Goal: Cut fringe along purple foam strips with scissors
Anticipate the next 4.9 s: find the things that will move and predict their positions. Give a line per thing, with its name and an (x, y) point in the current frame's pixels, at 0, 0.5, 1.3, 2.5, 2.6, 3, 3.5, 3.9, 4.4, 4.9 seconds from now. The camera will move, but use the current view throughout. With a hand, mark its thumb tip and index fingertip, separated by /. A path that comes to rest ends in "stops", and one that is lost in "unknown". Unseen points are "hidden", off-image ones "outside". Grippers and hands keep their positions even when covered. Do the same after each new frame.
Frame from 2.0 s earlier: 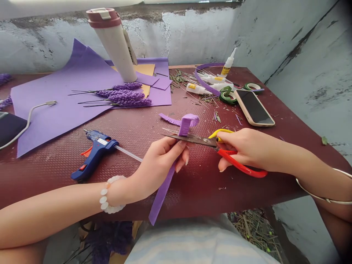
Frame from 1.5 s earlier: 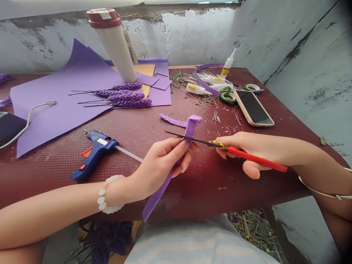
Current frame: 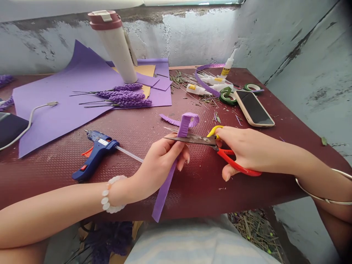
scissors with red and yellow handles: (213, 142) (214, 142) (217, 144) (221, 147) (221, 147) (219, 145) (214, 143) stops
left hand: (200, 135)/(185, 154) (200, 136)/(186, 159) (202, 138)/(188, 154) (207, 137)/(197, 153) (206, 138)/(197, 153) (202, 137)/(193, 153) (193, 134)/(179, 151) (203, 136)/(187, 154) (204, 134)/(188, 155) (205, 134)/(190, 159)
right hand: (208, 177)/(214, 147) (208, 177)/(215, 148) (211, 162)/(226, 154) (218, 172)/(235, 159) (218, 171)/(235, 159) (217, 172)/(232, 157) (211, 178)/(216, 150) (207, 179)/(217, 151) (206, 174)/(224, 151) (205, 168)/(225, 151)

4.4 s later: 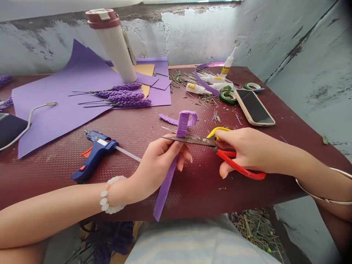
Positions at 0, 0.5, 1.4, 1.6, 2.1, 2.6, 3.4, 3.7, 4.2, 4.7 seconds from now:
scissors with red and yellow handles: (213, 144) (214, 144) (223, 148) (222, 148) (222, 148) (218, 143) (213, 143) (215, 144) (222, 146) (222, 149)
left hand: (203, 134)/(187, 154) (204, 134)/(189, 158) (209, 137)/(197, 156) (204, 136)/(196, 154) (203, 136)/(194, 155) (194, 134)/(186, 149) (203, 134)/(190, 155) (203, 135)/(191, 156) (203, 137)/(189, 157) (208, 137)/(197, 156)
right hand: (205, 173)/(224, 150) (204, 168)/(225, 151) (227, 180)/(237, 158) (222, 173)/(237, 158) (219, 169)/(235, 163) (218, 177)/(221, 153) (207, 177)/(214, 148) (204, 164)/(226, 151) (220, 170)/(234, 163) (222, 183)/(235, 161)

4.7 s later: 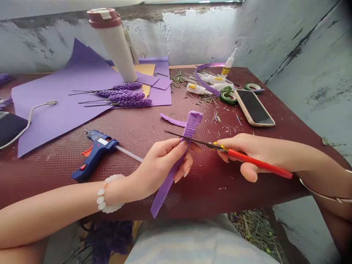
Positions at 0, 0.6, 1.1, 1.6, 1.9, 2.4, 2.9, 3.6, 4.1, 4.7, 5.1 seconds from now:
scissors with red and yellow handles: (223, 149) (224, 148) (221, 146) (218, 142) (215, 142) (215, 143) (220, 145) (220, 148) (219, 147) (216, 143) (214, 142)
purple fringed foam strip: (189, 133) (188, 133) (188, 132) (181, 129) (184, 130) (185, 130) (186, 131) (187, 133) (186, 131) (183, 129) (182, 129)
left hand: (209, 137)/(198, 155) (206, 137)/(197, 154) (207, 138)/(196, 154) (201, 133)/(189, 148) (200, 137)/(186, 151) (208, 137)/(189, 152) (202, 136)/(195, 152) (203, 136)/(194, 154) (203, 136)/(194, 152) (200, 134)/(186, 149) (196, 136)/(187, 149)
right hand: (222, 182)/(235, 161) (221, 175)/(240, 163) (221, 173)/(234, 160) (223, 180)/(220, 151) (209, 175)/(219, 148) (206, 159)/(222, 151) (217, 165)/(232, 160) (222, 174)/(234, 162) (220, 170)/(234, 163) (214, 177)/(218, 149) (203, 163)/(221, 147)

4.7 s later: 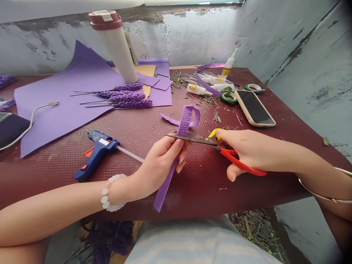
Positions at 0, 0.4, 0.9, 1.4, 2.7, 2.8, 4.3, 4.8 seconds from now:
left hand: (201, 134)/(187, 149) (197, 136)/(188, 149) (197, 138)/(188, 149) (203, 135)/(192, 155) (202, 134)/(192, 152) (201, 134)/(192, 153) (200, 134)/(187, 149) (197, 139)/(189, 156)
right hand: (215, 177)/(219, 149) (203, 163)/(222, 147) (212, 159)/(227, 152) (219, 172)/(230, 159) (215, 168)/(233, 157) (218, 170)/(233, 157) (218, 179)/(222, 151) (206, 174)/(215, 147)

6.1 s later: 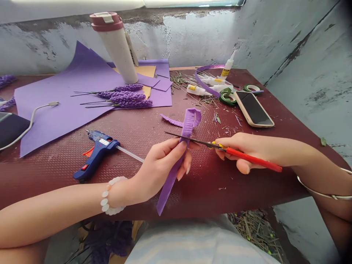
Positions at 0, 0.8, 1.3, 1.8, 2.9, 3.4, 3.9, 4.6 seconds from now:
scissors with red and yellow handles: (221, 147) (220, 147) (218, 143) (213, 141) (217, 143) (221, 147) (220, 146) (213, 139)
purple fringed foam strip: (187, 131) (187, 130) (182, 127) (182, 127) (184, 128) (190, 130) (188, 130) (180, 126)
left hand: (202, 138)/(196, 153) (206, 135)/(195, 150) (199, 132)/(185, 148) (196, 137)/(183, 152) (197, 138)/(188, 150) (203, 136)/(195, 152) (202, 135)/(193, 151) (192, 133)/(181, 147)
right hand: (221, 175)/(230, 161) (217, 164)/(232, 161) (219, 176)/(227, 153) (206, 175)/(218, 147) (211, 158)/(227, 150) (224, 180)/(229, 159) (220, 168)/(235, 160) (209, 170)/(218, 146)

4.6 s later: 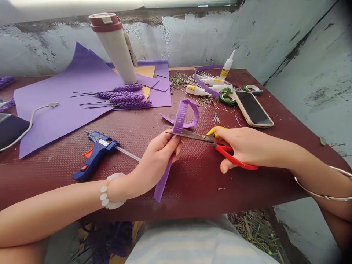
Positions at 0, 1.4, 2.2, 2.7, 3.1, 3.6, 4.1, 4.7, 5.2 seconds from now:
scissors with red and yellow handles: (212, 139) (217, 145) (216, 143) (214, 140) (213, 143) (212, 143) (214, 142) (221, 148) (217, 144)
purple fringed foam strip: (178, 126) (186, 131) (185, 130) (181, 128) (185, 130) stops
left hand: (190, 133)/(180, 147) (204, 134)/(193, 153) (197, 137)/(190, 153) (191, 135)/(185, 147) (196, 140)/(187, 157) (198, 136)/(184, 157) (198, 139)/(188, 154) (206, 134)/(188, 161) (203, 135)/(193, 153)
right hand: (208, 170)/(217, 146) (214, 174)/(226, 157) (214, 167)/(224, 155) (207, 171)/(209, 144) (207, 175)/(213, 148) (201, 162)/(217, 147) (206, 159)/(224, 148) (220, 176)/(224, 162) (214, 170)/(224, 158)

